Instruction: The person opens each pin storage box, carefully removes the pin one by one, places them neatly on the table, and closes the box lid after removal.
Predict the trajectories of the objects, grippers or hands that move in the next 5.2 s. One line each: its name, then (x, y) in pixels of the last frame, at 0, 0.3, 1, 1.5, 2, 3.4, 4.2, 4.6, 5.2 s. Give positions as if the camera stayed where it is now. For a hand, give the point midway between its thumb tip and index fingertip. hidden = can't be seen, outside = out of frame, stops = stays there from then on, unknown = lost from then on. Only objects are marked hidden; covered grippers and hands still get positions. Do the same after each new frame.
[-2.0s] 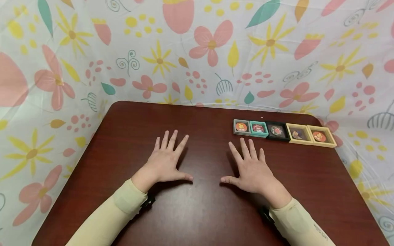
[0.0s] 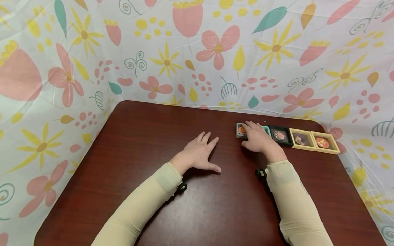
gray square pin box: (244, 131) (241, 134) (223, 146) (215, 157) (212, 161) (210, 166) stops
round orange pin: (243, 130) (240, 133) (222, 146) (215, 157) (211, 161) (210, 165) stops
left hand: (226, 153) (222, 153) (209, 150) (211, 156) (209, 162) (208, 168) stops
right hand: (249, 132) (249, 133) (229, 146) (222, 157) (220, 162) (218, 168) (219, 167) (219, 164) (220, 158)

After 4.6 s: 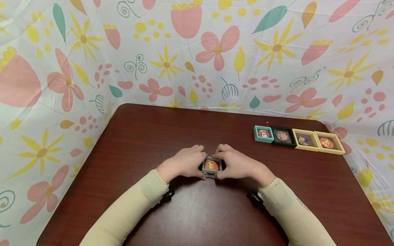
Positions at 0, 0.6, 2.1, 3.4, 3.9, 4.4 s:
left hand: (212, 171) (212, 169) (215, 159) (216, 159) (214, 147) (216, 163)
right hand: (221, 166) (221, 160) (225, 147) (226, 162) stops

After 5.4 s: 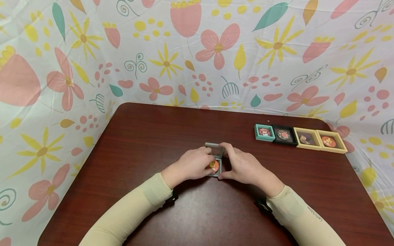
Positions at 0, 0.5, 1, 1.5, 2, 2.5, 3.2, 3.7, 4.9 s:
round orange pin: (213, 166) (213, 166) (211, 166) (187, 149) (148, 128) (129, 118) (124, 117) stops
left hand: (219, 168) (217, 168) (216, 168) (197, 150) (158, 129) (137, 119) (133, 117) (132, 117) (164, 115)

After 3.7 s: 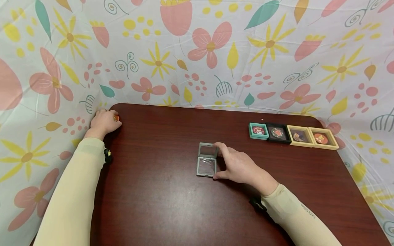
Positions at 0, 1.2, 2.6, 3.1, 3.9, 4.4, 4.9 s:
left hand: (125, 118) (157, 115) (209, 144) (209, 148) (210, 161) (209, 165) (208, 168)

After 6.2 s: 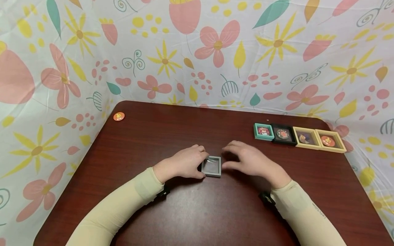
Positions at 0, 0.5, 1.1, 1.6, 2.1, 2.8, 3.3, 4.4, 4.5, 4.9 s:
gray square pin box: (212, 167) (211, 166) (211, 166) (212, 166) (213, 166) (195, 146) (151, 118) (136, 117) stops
teal square pin box: (263, 132) (263, 131) (262, 132) (262, 132) (261, 132) (262, 132) (261, 132) (261, 132) (260, 133) (256, 136)
left hand: (212, 168) (211, 167) (211, 167) (212, 168) (223, 167) (203, 146) (160, 117) (145, 117) stops
right hand: (230, 157) (264, 129) (265, 128) (264, 130) (264, 130) (264, 131) (264, 131) (263, 131) (262, 132) (261, 136)

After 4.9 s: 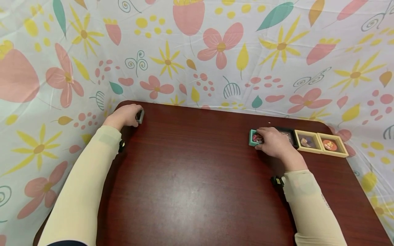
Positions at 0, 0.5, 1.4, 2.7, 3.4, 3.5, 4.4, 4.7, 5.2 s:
teal square pin box: (258, 138) (240, 144) (209, 166) stops
left hand: (146, 117) (146, 118) (147, 117) (165, 114) (196, 145) (198, 149) (211, 171) stops
right hand: (262, 138) (245, 144) (214, 166) (213, 168) (214, 168) stops

